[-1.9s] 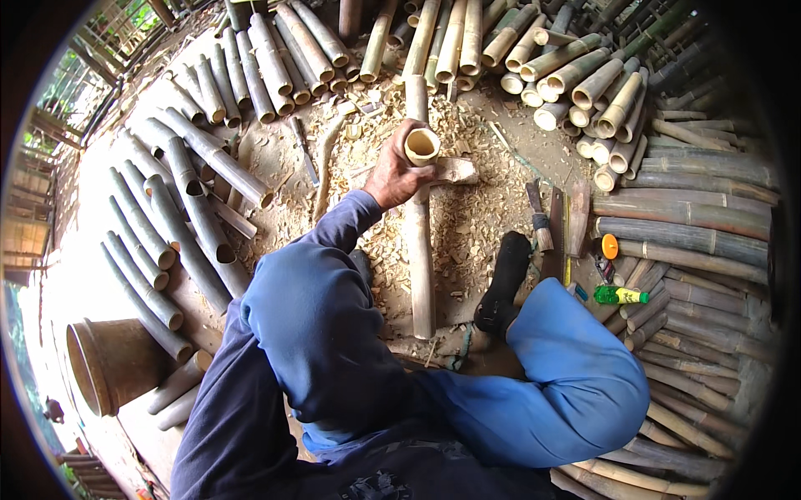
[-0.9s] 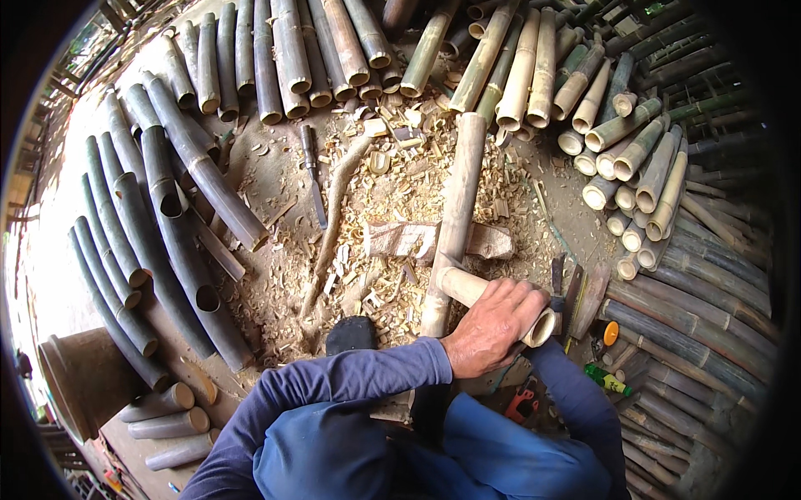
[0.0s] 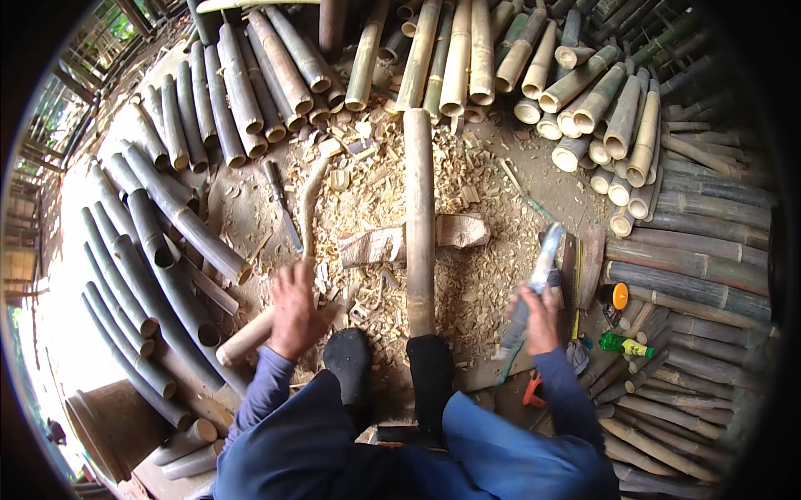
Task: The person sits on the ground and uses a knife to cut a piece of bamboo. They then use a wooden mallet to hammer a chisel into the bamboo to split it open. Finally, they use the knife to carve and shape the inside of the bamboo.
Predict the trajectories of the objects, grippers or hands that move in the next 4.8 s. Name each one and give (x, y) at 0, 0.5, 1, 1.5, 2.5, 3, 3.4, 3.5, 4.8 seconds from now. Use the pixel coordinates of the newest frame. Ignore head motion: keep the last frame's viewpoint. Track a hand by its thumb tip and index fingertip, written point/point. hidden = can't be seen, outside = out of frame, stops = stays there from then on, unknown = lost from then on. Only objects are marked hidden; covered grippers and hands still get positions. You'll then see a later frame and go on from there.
short pale bamboo tube: (254, 335) (272, 323) stops
long knife with dark wrapped handle: (534, 285) (331, 245) (315, 205) (372, 242) (390, 251) (393, 249) (379, 250) (387, 249) (383, 262)
thick wooden club mallet: (591, 266) (591, 266) (594, 258) (579, 266) (542, 183) (560, 137) (584, 51) (590, 105) (451, 202)
left hand: (340, 303)/(321, 262) (345, 293)/(352, 285) (308, 242)/(305, 237) (353, 252)/(342, 250) (369, 259)/(345, 252) (372, 255)/(347, 248) (363, 258)/(341, 252) (371, 256)/(349, 250) (362, 274)/(340, 276)
right hand: (521, 287)/(514, 283) (403, 287)/(420, 279) (580, 279)/(597, 281) (566, 290)/(564, 281) (496, 263)/(513, 221) (493, 215)/(513, 178) (549, 134)/(557, 99) (501, 187)/(522, 157) (474, 270)/(475, 235)

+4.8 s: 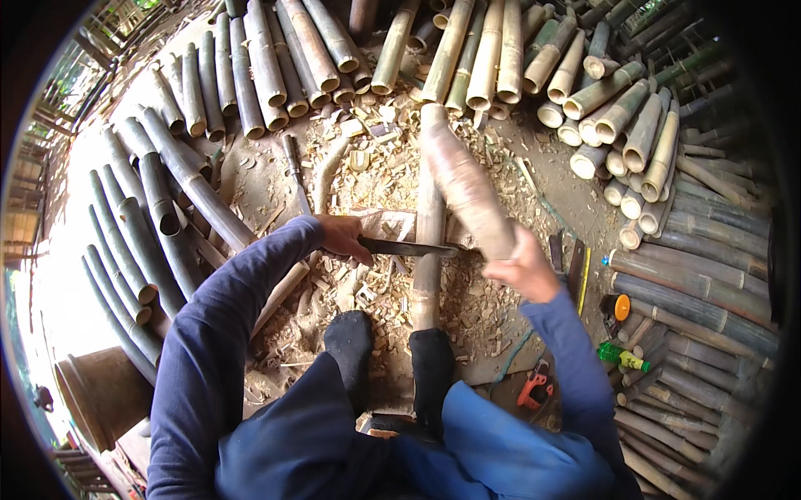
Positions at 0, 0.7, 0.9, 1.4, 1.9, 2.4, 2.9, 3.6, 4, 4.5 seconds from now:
long knife with dark wrapped handle: (394, 247) (385, 299) (383, 295) (385, 293) (381, 289) (389, 284) (386, 284) (387, 280) (380, 275) (386, 213)
thick wooden club mallet: (471, 194) (523, 248) (512, 247) (434, 374) (422, 329) (443, 300) (449, 380) (448, 294) (443, 290) (555, 220)
left hand: (372, 258)/(349, 257) (358, 306)/(348, 293) (358, 305)/(348, 291) (347, 294)/(344, 291) (346, 286)/(343, 285) (350, 285)/(347, 282) (349, 285)/(348, 280) (351, 281)/(350, 275) (356, 278)/(353, 269) (374, 231)/(364, 225)
right hand: (486, 264)/(490, 229) (520, 292)/(521, 275) (509, 296)/(511, 271) (490, 308)/(482, 298) (478, 310)/(466, 300) (486, 295)/(476, 278) (474, 300)/(471, 298) (492, 285)/(483, 273) (503, 282)/(495, 263) (540, 272)/(533, 249)

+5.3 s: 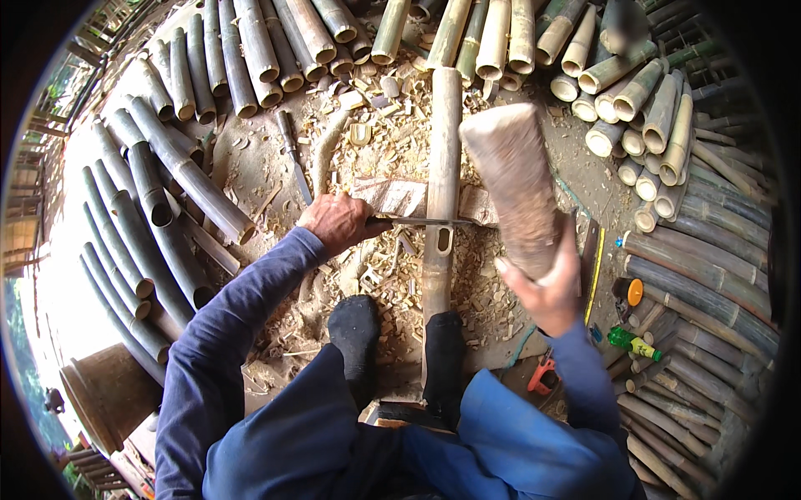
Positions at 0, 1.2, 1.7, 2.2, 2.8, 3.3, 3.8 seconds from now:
long knife with dark wrapped handle: (403, 220) (400, 221) (400, 224) (395, 257) (393, 262) (387, 261) (387, 256)
thick wooden club mallet: (517, 194) (476, 103) (492, 172) (526, 212) (440, 332) (422, 325) (440, 275)
left hand: (387, 230)/(362, 223) (381, 230)/(358, 222) (378, 237)/(360, 237) (366, 265)/(359, 249) (351, 260)/(346, 260) (351, 259)/(345, 257) (355, 258)/(349, 254)
right hand: (500, 260)/(529, 210) (508, 190)/(522, 144) (503, 246)/(493, 194) (522, 257)/(520, 226) (486, 286)/(482, 264) (483, 296)/(474, 284) (498, 278)/(487, 256)

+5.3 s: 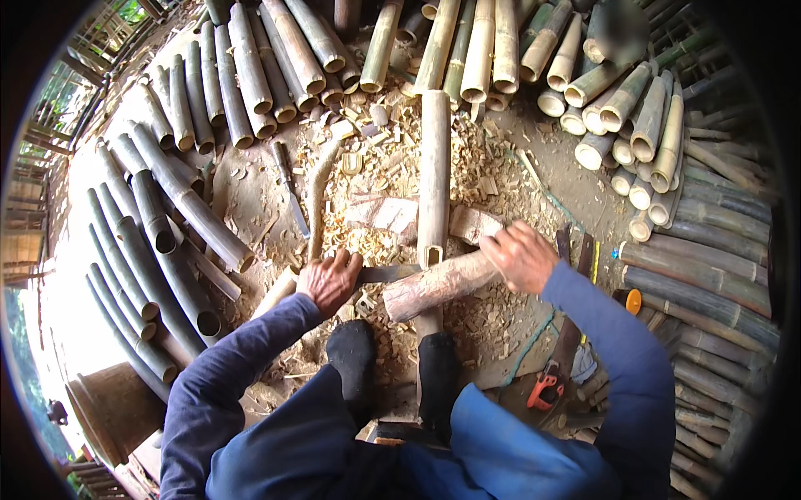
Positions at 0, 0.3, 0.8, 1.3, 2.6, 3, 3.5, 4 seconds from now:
long knife with dark wrapped handle: (382, 272) (381, 266) (392, 242) (392, 244) (388, 294) (362, 244) (388, 272) (384, 271)
thick wooden club mallet: (444, 282) (498, 214) (532, 219) (451, 240) (492, 201) (486, 223) (445, 285) (428, 360)
left hand: (358, 276)/(351, 263) (374, 275)/(364, 270) (382, 249)/(354, 245) (382, 249)/(354, 247) (365, 298)/(360, 281) (351, 261)/(340, 262) (354, 273)/(352, 268) (353, 268)/(351, 266)
right hand: (502, 266)/(492, 247) (511, 289)/(518, 253) (511, 286)/(523, 240) (478, 279)/(492, 239) (491, 262)/(489, 225) (476, 273)/(482, 229) (488, 268)/(474, 254) (472, 287)/(459, 276)

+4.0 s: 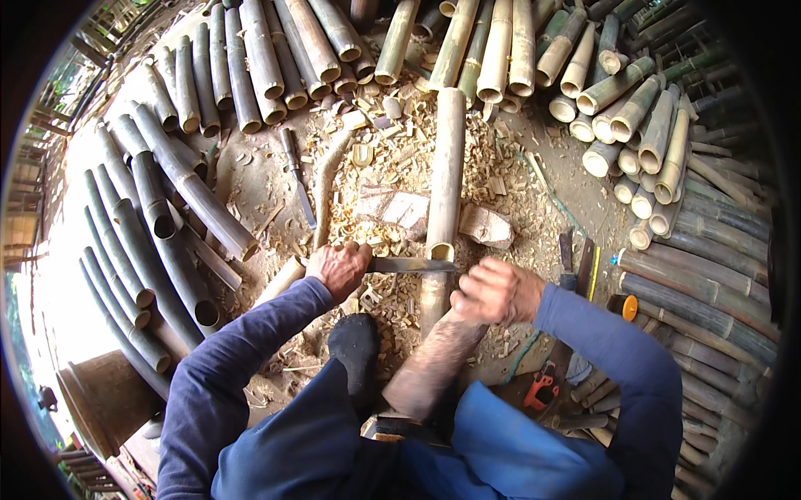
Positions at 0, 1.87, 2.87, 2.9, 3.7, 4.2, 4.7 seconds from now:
long knife with dark wrapped handle: (393, 265) (359, 179) stops
thick wooden club mallet: (436, 357) (523, 311) stops
short carving knife with grey-wrapped wooden handle: (567, 264) (561, 268) (533, 288) (524, 291) (510, 242) (508, 284) (429, 335)
left hand: (361, 260)/(359, 258) (383, 282)/(375, 267) (548, 359)/(591, 318) (544, 364)/(592, 324) (520, 259)/(505, 202) (520, 329)/(542, 269) (408, 374)/(398, 341)
right hand: (482, 286)/(471, 274) (558, 279)/(572, 275) (536, 311)/(530, 296) (531, 310)/(524, 295) (492, 255)/(490, 240) (502, 329)/(500, 312) (459, 306)/(440, 317)

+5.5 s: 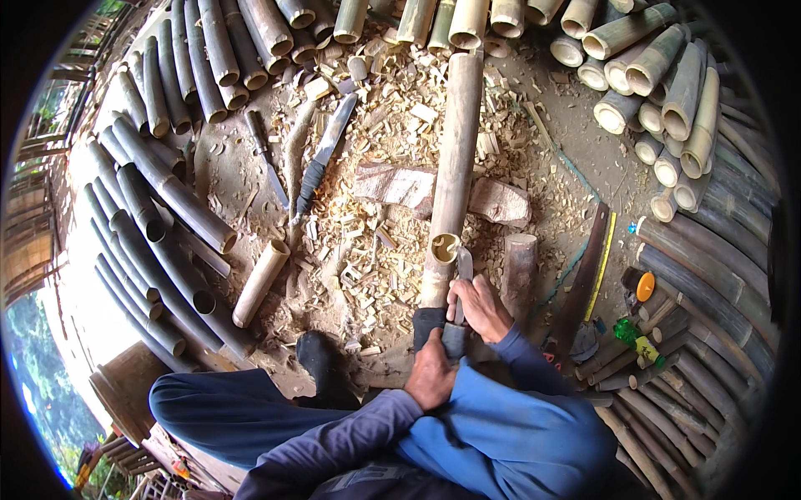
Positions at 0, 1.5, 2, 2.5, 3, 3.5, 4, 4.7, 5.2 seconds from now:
short pale bamboo tube: (260, 284) (260, 284) (260, 284) (260, 284) (260, 284) (260, 284) (260, 284) (260, 284) (306, 270)
short carving knife with grey-wrapped wooden handle: (458, 319) (460, 314) (393, 296) (428, 270) (502, 292) (507, 220) (515, 278) (467, 328) (561, 260)
left hand: (458, 361)/(441, 332) (467, 351)/(446, 350) (393, 328)/(373, 313) (421, 275)/(415, 275) (490, 318)/(539, 284) (492, 235)/(493, 173) (517, 301)/(537, 215) (324, 232)/(296, 202) (309, 268)/(310, 245)
right hand: (454, 281)/(449, 302) (449, 276)/(450, 288) (414, 263)/(405, 275) (449, 246)/(410, 242) (486, 289)/(488, 274) (478, 220)/(478, 204) (508, 289)/(511, 276) (466, 289)/(463, 300) (551, 263)/(569, 251)

